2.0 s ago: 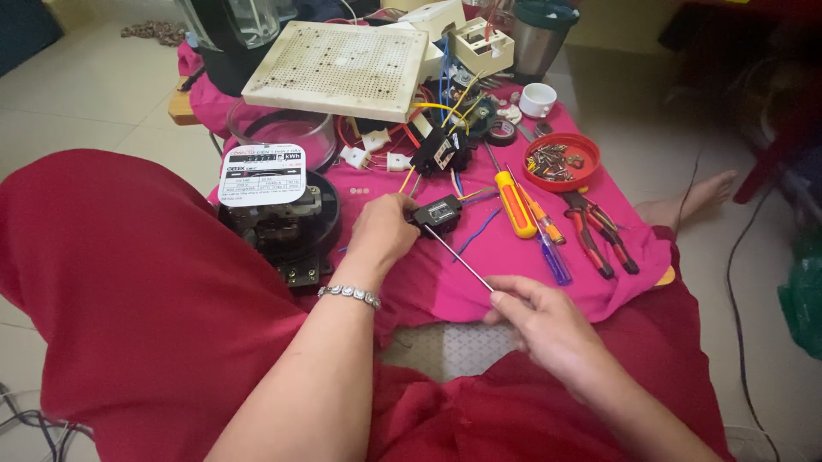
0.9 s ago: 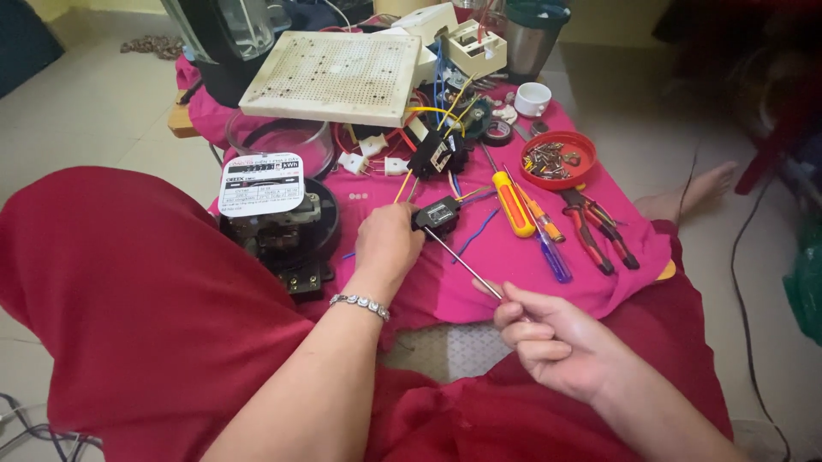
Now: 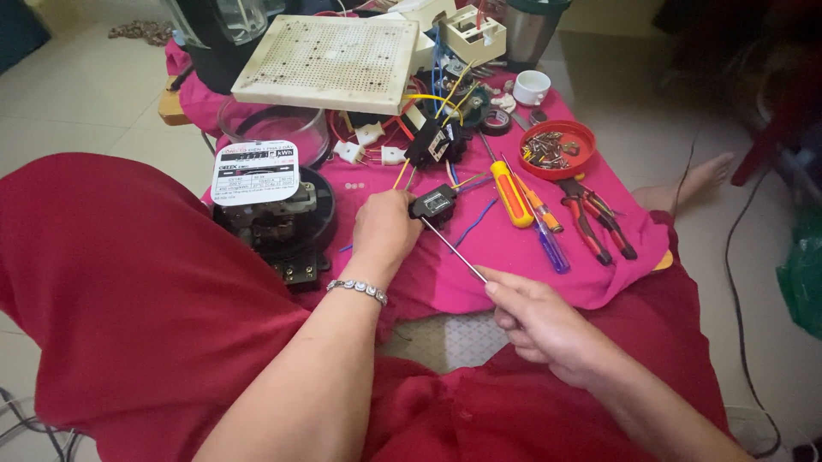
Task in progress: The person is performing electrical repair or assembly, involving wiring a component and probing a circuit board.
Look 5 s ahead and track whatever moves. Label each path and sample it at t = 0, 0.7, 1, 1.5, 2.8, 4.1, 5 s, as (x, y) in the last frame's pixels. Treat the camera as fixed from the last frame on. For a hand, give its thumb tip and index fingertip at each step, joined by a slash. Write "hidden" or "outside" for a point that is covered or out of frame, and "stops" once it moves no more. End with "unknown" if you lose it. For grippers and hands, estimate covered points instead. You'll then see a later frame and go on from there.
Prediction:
long screwdriver with red handle: (482, 277) (514, 250) (529, 181) (550, 181) (576, 191) (572, 191) (520, 186)
black circuit breaker with blue wires: (433, 205) (419, 175) (451, 183) (496, 188) (540, 181) (532, 181) (473, 189)
short blue wire: (474, 225) (474, 225) (474, 225) (474, 225) (470, 193) (463, 194) (398, 199)
left hand: (411, 222)/(415, 211) (408, 203)/(400, 192) (442, 209)/(431, 193) (455, 181)/(444, 156) (455, 203)/(456, 197) (460, 188)/(446, 184) (441, 194)/(443, 196)
right hand: (493, 288)/(470, 271) (516, 266)/(515, 282) (506, 185)/(511, 190) (520, 173)/(531, 184) (576, 168)/(553, 186) (563, 170)/(546, 186) (496, 176)/(499, 189)

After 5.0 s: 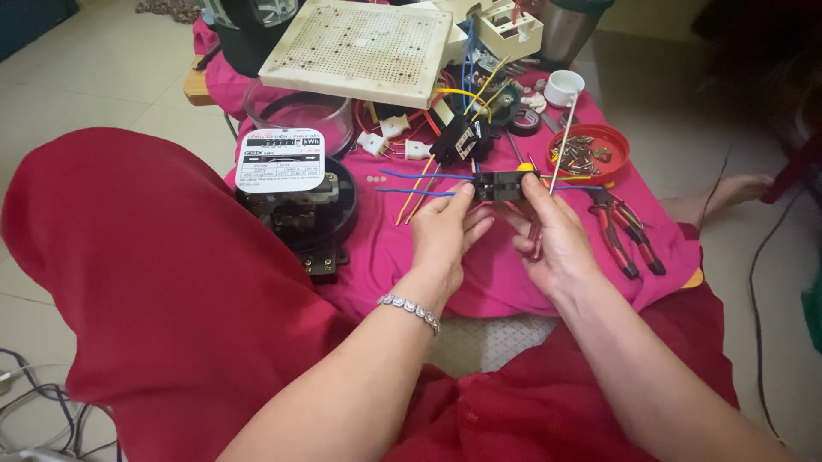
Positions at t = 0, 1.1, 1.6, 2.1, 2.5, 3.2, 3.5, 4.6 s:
long screwdriver with red handle: (551, 187) (543, 202) (540, 276) (535, 274) (529, 273) (527, 277) (531, 286) (528, 278)
black circuit breaker with blue wires: (501, 187) (477, 188) stops
short blue wire: (424, 193) (408, 196) (404, 197) (407, 194) stops
left hand: (467, 190)/(469, 193) (446, 191)/(446, 191) (442, 190)/(440, 189) (446, 190)/(443, 185) (450, 193)/(445, 187) (451, 196)/(455, 186) stops
right hand: (528, 176)/(529, 189) (525, 198)/(530, 208) (551, 299)/(541, 264) (548, 298)/(534, 269) (544, 285)/(533, 270) (540, 292)/(525, 282) (531, 299)/(524, 285) (543, 293)/(533, 286)

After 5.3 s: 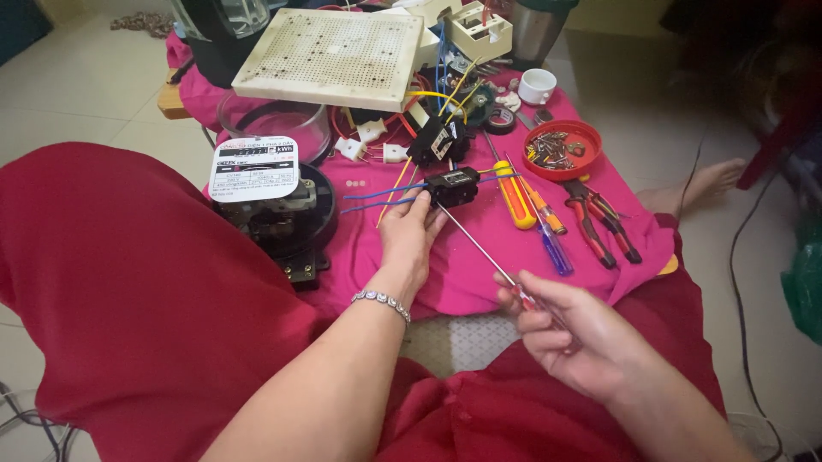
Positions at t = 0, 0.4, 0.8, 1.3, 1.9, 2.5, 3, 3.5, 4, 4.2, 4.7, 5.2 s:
long screwdriver with red handle: (502, 272) (503, 264) (501, 264) (503, 264) (497, 263) (498, 263) (497, 261) (497, 261) (493, 260) (499, 261) (495, 265) (494, 252)
black circuit breaker with blue wires: (452, 187) (451, 183) (448, 179) (451, 177) (445, 174) (442, 175) (444, 169) stops
short blue wire: (384, 204) (380, 200) (375, 195) (377, 193) (371, 184) (369, 191) (369, 188) (369, 187) (368, 185) (368, 184) (364, 181) (364, 178)
left hand: (422, 197)/(423, 187) (421, 192)/(421, 183) (417, 187)/(418, 178) (421, 187)/(427, 176) (417, 179)/(419, 169) (412, 182)/(418, 175) (415, 179)/(417, 165) (415, 178)/(417, 166) (415, 174)/(419, 164) (414, 175)/(418, 165) (411, 173)/(411, 159) (414, 171)/(419, 156)
right hand: (527, 277)/(503, 288) (516, 283)/(509, 264) (526, 270)/(503, 268) (513, 286)/(502, 266) (503, 290)/(495, 259) (525, 264)/(498, 265) (508, 277)/(493, 257) (518, 259)/(488, 261) (507, 270)/(481, 250) (521, 262)/(497, 253) (500, 287)/(491, 251) (509, 263)/(479, 244)

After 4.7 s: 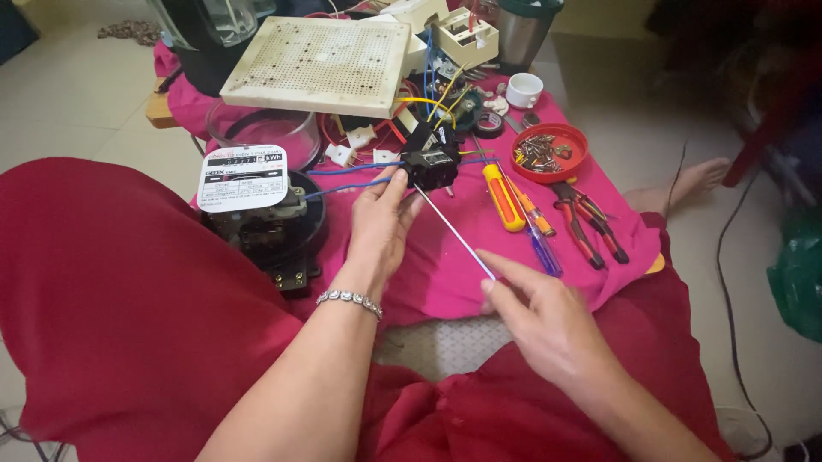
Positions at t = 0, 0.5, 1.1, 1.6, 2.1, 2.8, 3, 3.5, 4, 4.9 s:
long screwdriver with red handle: (485, 268) (484, 255) (489, 254) (516, 207) (514, 205) (528, 211) (530, 211) (569, 203) (565, 201) (519, 215)
black circuit breaker with blue wires: (432, 167) (433, 167) (443, 172) (426, 161) (461, 192) (472, 199) (474, 202) (512, 185) (506, 198) (469, 184)
short blue wire: (353, 186) (354, 183) (361, 179) (346, 194) (384, 218) (399, 225) (402, 227) (441, 203) (480, 231) (452, 220)
left hand: (400, 177)/(400, 163) (403, 175)/(408, 160) (410, 176)/(412, 163) (390, 173)/(400, 176) (425, 198)/(433, 201) (406, 182)/(412, 188) (395, 189)/(419, 185) (494, 237)/(484, 240) (474, 234)/(473, 248) (444, 219)/(450, 229)
right hand: (491, 290)/(481, 254) (498, 266)/(469, 247) (525, 258)/(478, 252) (488, 234)/(503, 240) (482, 182)/(490, 201) (497, 188)/(502, 206) (497, 189)/(503, 207) (543, 174)/(547, 194) (537, 176)/(538, 193) (494, 201)/(486, 211)

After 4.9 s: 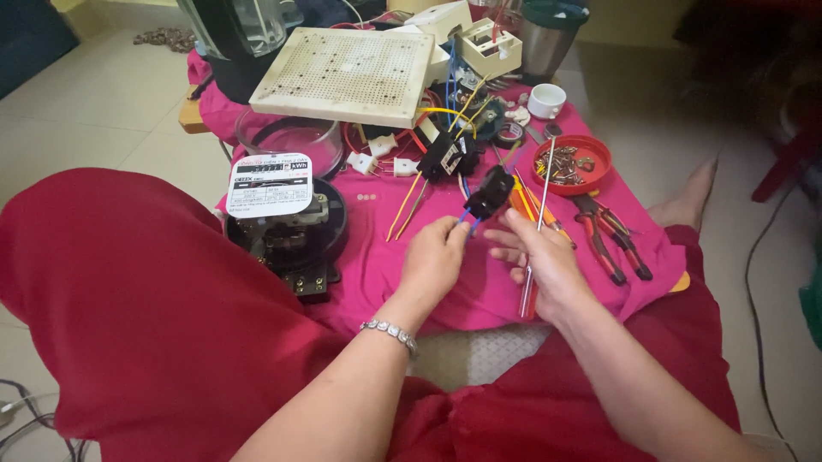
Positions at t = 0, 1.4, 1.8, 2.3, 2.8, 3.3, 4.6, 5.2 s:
long screwdriver with red handle: (539, 226) (521, 190) (528, 192) (508, 177) (490, 187) (468, 190) (494, 168) (517, 145)
black circuit breaker with blue wires: (489, 194) (491, 168) (507, 161) (509, 142) (515, 138) (515, 138) (515, 138) (502, 123)
black circuit breaker with yellow wires: (442, 157) (442, 157) (442, 157) (436, 156) (443, 160) (455, 146) (448, 76) (448, 76)
left hand: (463, 227)/(469, 237) (449, 234)/(448, 216) (447, 231)/(446, 213) (415, 209)/(412, 189) (424, 213)/(418, 211) (422, 192)/(433, 198) (446, 209)/(445, 186) (445, 209)/(445, 187)
right hand: (514, 210)/(506, 220) (488, 183)/(510, 174) (497, 184)/(521, 168) (478, 171)/(503, 161) (463, 183)/(467, 183) (436, 189)/(442, 186) (464, 173)/(492, 160) (493, 158)/(491, 148)

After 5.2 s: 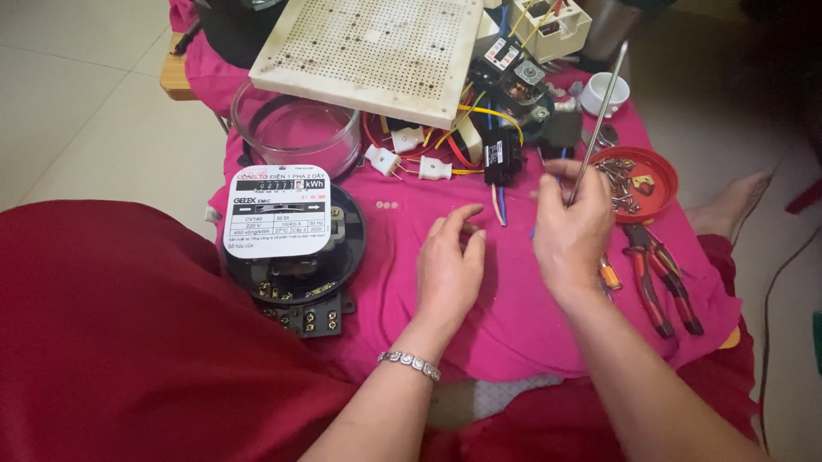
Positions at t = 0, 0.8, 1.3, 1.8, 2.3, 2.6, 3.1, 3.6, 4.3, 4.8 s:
long screwdriver with red handle: (582, 173) (545, 117) (538, 160) (576, 250) (634, 253) (668, 178) (588, 2) (589, 31) (557, 182) (578, 208)
black circuit breaker with blue wires: (560, 132) (532, 104) (510, 20) stops
black circuit breaker with blue and pink wires: (501, 154) (501, 154) (513, 153) (520, 224) (551, 241) (595, 143) outside (540, 5) (548, 17) (548, 17)
left hand: (480, 238)/(483, 211) (479, 239)/(481, 212) (486, 240)/(489, 216) (484, 243)/(487, 218) (489, 196)/(492, 191) (501, 174)/(496, 152) (514, 145)/(516, 109) (505, 143)/(504, 108) (406, 72)/(417, 101) (410, 86)/(396, 96)
right hand: (548, 184)/(548, 171) (511, 112)/(521, 105) (493, 182)/(530, 154) (535, 246)/(535, 248) (590, 262)/(577, 259) (624, 164)/(616, 141) outside (550, 27)/(580, 13) (557, 188)/(547, 173) (583, 218)/(569, 201)

